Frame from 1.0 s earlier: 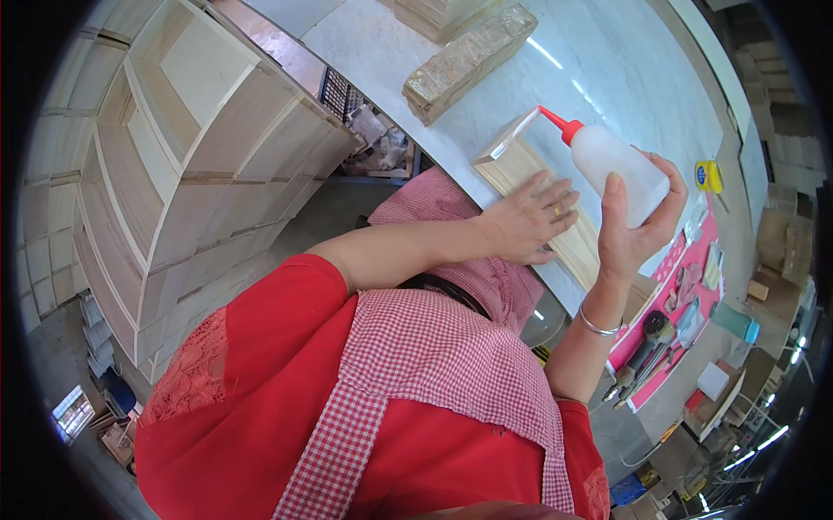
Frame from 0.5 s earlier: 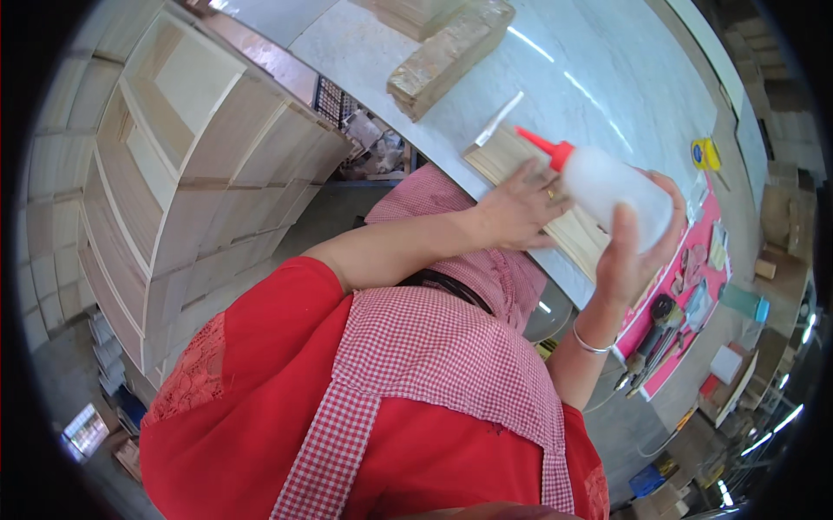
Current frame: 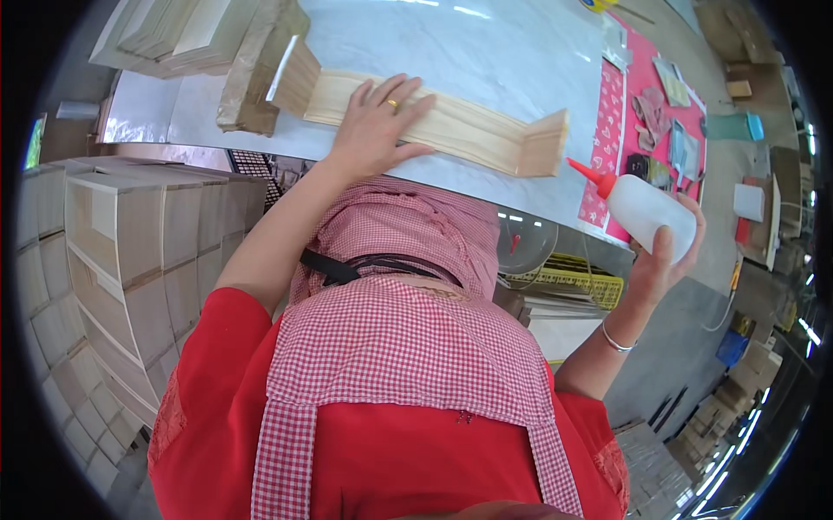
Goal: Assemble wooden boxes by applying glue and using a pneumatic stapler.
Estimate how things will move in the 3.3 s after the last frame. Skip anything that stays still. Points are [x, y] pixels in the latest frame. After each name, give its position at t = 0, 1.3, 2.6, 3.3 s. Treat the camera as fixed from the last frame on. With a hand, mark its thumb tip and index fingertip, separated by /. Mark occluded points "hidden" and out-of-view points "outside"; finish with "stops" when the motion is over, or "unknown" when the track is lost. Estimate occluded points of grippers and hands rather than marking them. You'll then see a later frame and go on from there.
white glue bottle with red nozzle: [646, 213] [635, 202] [623, 105] hidden
left hand: [426, 148]/[431, 97] [420, 149]/[427, 98] outside/[125, 16] outside
right hand: [670, 227]/[685, 198] [645, 205]/[671, 185] [634, 138]/[647, 137] [648, 60]/[622, 41]

